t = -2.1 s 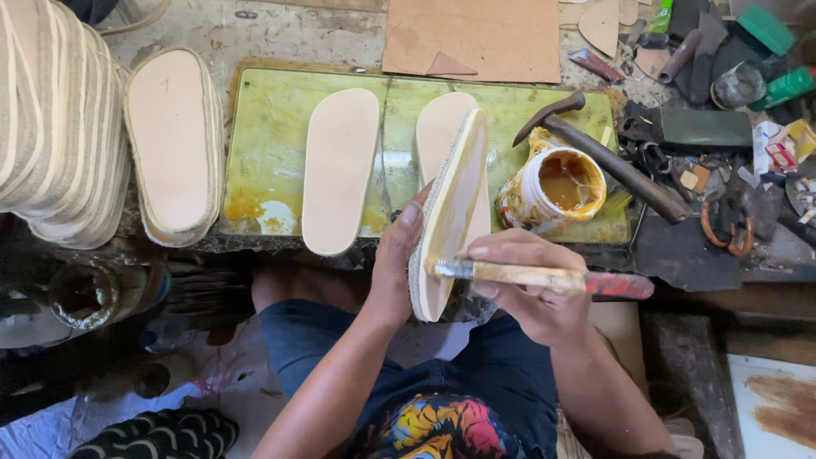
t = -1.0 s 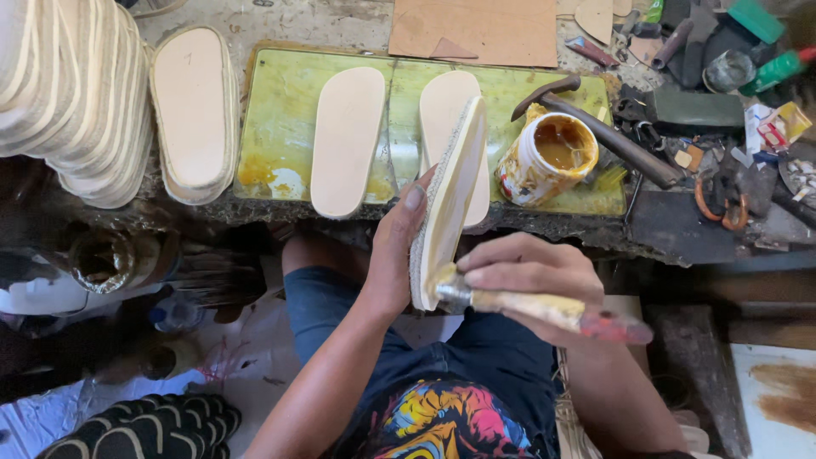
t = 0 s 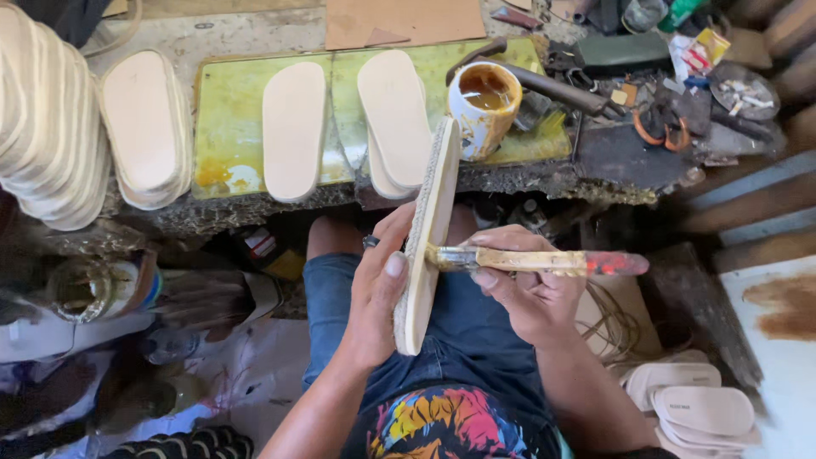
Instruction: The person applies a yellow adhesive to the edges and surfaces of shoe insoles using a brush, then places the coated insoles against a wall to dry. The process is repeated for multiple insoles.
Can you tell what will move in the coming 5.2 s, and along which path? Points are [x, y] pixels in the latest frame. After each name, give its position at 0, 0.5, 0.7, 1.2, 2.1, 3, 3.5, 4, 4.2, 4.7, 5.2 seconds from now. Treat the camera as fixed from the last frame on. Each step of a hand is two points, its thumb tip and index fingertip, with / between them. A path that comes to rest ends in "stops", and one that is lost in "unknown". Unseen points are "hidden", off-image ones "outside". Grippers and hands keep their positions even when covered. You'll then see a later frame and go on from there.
wooden glue brush with red tip: [535, 261] [483, 276] [487, 267] [534, 240] [561, 136] [486, 216] [481, 218] [478, 222] [480, 226] [483, 240] [493, 242]
beige shoe insole: [428, 236] [444, 299] [445, 298] [452, 261] [422, 239] [412, 242] [407, 243] [403, 246] [402, 247] [403, 255] [407, 264]
left hand: [397, 250]/[422, 195] [410, 264]/[443, 280] [393, 268]/[427, 272] [453, 298]/[442, 229] [433, 269]/[407, 207] [422, 275]/[401, 214] [417, 277]/[398, 218] [415, 279]/[392, 217] [413, 282]/[392, 217] [417, 286]/[394, 219] [426, 300]/[396, 225]
right hand: [479, 270]/[486, 243] [473, 287]/[462, 282] [479, 273]/[468, 270] [530, 251]/[516, 244] [532, 172]/[524, 160] [460, 237]/[460, 220] [455, 240]/[452, 223] [449, 249]/[443, 231] [451, 253]/[442, 240] [455, 267]/[443, 255] [456, 270]/[450, 250]

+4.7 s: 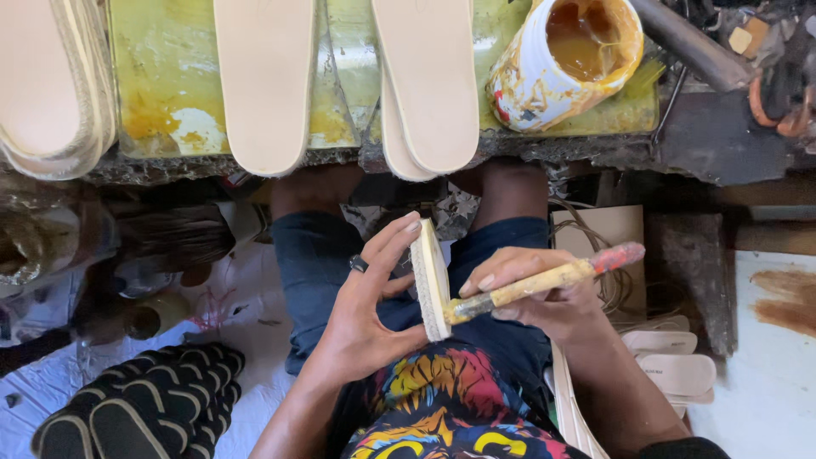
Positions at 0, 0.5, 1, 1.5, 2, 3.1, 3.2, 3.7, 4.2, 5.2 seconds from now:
wooden glue brush with red tip: [544, 282] [561, 294] [584, 288] [798, 56] [740, 19] [636, 220] [634, 223] [674, 211] outside [663, 168]
beige shoe insole: [431, 280] [438, 300] [449, 277] [461, 240] [475, 238] [480, 229] [479, 231] [478, 231] [469, 218] [473, 223]
left hand: [445, 323]/[422, 228] [459, 354]/[426, 241] [468, 339]/[436, 213] [460, 282]/[416, 147] [465, 261]/[442, 150] [477, 257]/[461, 144] [476, 258]/[459, 146] [474, 250]/[458, 137] [459, 186]/[455, 102] [474, 184]/[476, 97]
right hand: [500, 313]/[485, 289] [504, 322]/[499, 295] [523, 305]/[515, 281] [687, 75]/[697, 42] [674, 73]/[675, 53] [571, 237]/[549, 210] [574, 242]/[548, 218] [600, 238]/[584, 204] [617, 40]/[632, 3] [554, 166]/[576, 125]

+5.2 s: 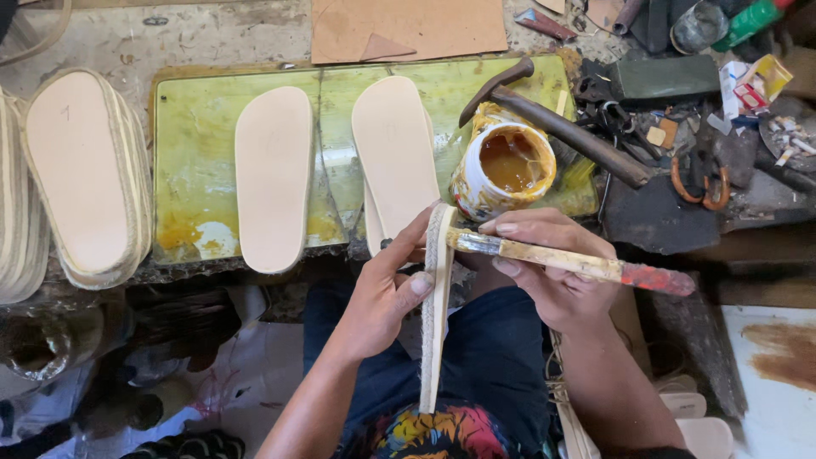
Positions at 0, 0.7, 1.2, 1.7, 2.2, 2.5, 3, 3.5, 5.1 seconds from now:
wooden glue brush with red tip: [567, 260] [566, 255] [522, 236] [513, 302] [524, 289] [499, 353] [502, 162] [503, 170] [503, 170]
beige shoe insole: [436, 306] [432, 312] [421, 315] [398, 321] [385, 331] [387, 321] [357, 310] [351, 250] outside
left hand: [430, 276]/[433, 204] [408, 259]/[438, 213] [391, 252]/[434, 260] [365, 243]/[417, 241] [356, 245]/[418, 235] [342, 236]/[412, 225] [284, 233]/[392, 223] [262, 203]/[330, 176] outside
right hand: [489, 260]/[500, 230] [497, 251]/[506, 226] [482, 244]/[493, 233] [476, 282]/[472, 286] [477, 290]/[466, 270] [456, 381]/[450, 363] [532, 132]/[507, 129] [405, 319]/[413, 241] unknown

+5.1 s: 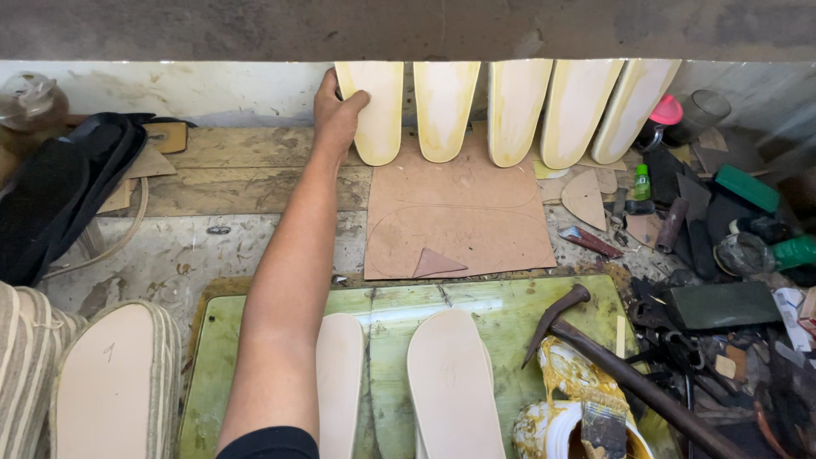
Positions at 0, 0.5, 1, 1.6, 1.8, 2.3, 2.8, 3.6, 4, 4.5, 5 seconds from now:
wooden glue brush with red tip: [602, 444] [602, 444] [602, 444] [602, 444] [602, 444] [602, 444] [602, 444] [697, 346] outside outside outside
beige shoe insole: [374, 102] [373, 101] [374, 146] [374, 146] [374, 146] [374, 146] [374, 146] [374, 146] [374, 146] [374, 146] hidden
beige shoe insole: [338, 395] [338, 395] [338, 395] [338, 395] [318, 409] outside outside outside outside outside outside
beige shoe insole: [453, 398] [453, 398] [453, 398] outside outside stops
left hand: [363, 96]/[358, 75] [368, 108]/[349, 72] [283, 196]/[297, 214] outside outside/[298, 435] outside outside outside outside outside outside

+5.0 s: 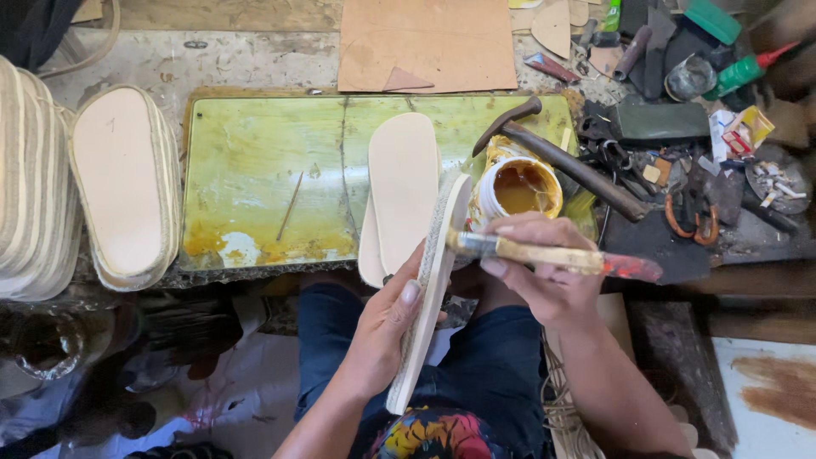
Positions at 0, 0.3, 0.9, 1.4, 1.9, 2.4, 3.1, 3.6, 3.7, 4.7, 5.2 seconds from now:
wooden glue brush with red tip: [552, 256] [559, 231] [538, 290] [542, 277] [671, 179] [614, 202] [498, 197] [497, 254] [488, 289] [494, 275] [495, 167]
beige shoe insole: [428, 293] [426, 288] [425, 287] [420, 286] [404, 289] [420, 262] [407, 263] [401, 259] [401, 259] [407, 260] [395, 271]
left hand: [416, 284]/[434, 237] [415, 283]/[431, 237] [408, 279]/[428, 233] [405, 285]/[426, 239] [379, 283]/[409, 247] [378, 258]/[432, 240] [368, 287]/[389, 243] [369, 272]/[392, 227] [370, 272]/[393, 227] [372, 272]/[396, 235] [358, 282]/[394, 252]
right hand: [487, 264]/[509, 239] [497, 235]/[519, 210] [470, 286]/[482, 266] [485, 275]/[495, 253] [590, 171]/[616, 154] [580, 233]/[577, 212] [444, 221]/[456, 193] [431, 255]/[451, 232] [421, 287]/[432, 266] [432, 290]/[444, 254] [445, 169]/[458, 162]

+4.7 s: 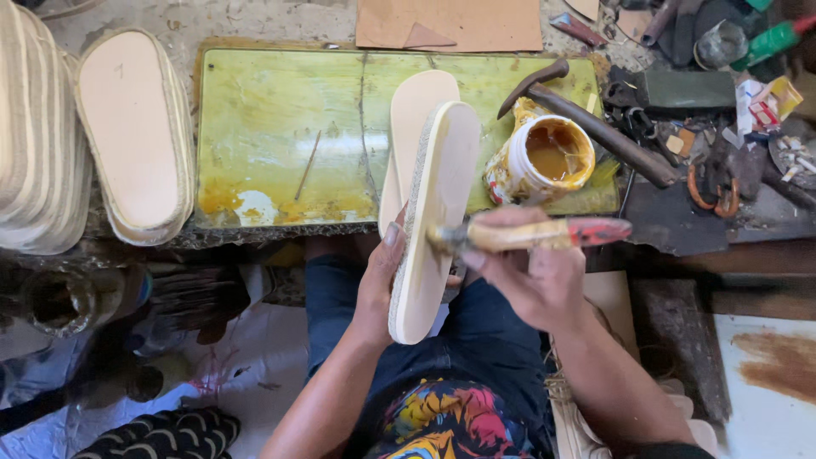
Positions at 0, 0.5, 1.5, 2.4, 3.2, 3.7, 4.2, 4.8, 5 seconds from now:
wooden glue brush with red tip: [529, 236] [539, 122] [541, 214] [527, 234] [518, 314] [541, 272] [555, 444] [525, 339] [541, 329]
beige shoe insole: [433, 222] [423, 232] [443, 171] [429, 175] [430, 192] [449, 220] [464, 267] [467, 351] [474, 344]
left hand: [399, 233]/[420, 198] [387, 241]/[419, 215] [416, 178]/[425, 146] [408, 182]/[425, 151] [407, 200]/[426, 172] [419, 223]/[444, 209] [427, 265]/[480, 272] [443, 324]/[466, 342] [424, 342]/[448, 313]
right hand: [465, 249]/[480, 213] [486, 123]/[499, 116] [482, 232]/[491, 193] [456, 241]/[469, 219] [454, 302]/[444, 298] [480, 296]/[492, 259] [490, 427]/[485, 420] [504, 357]/[503, 335] [528, 344]/[526, 321]

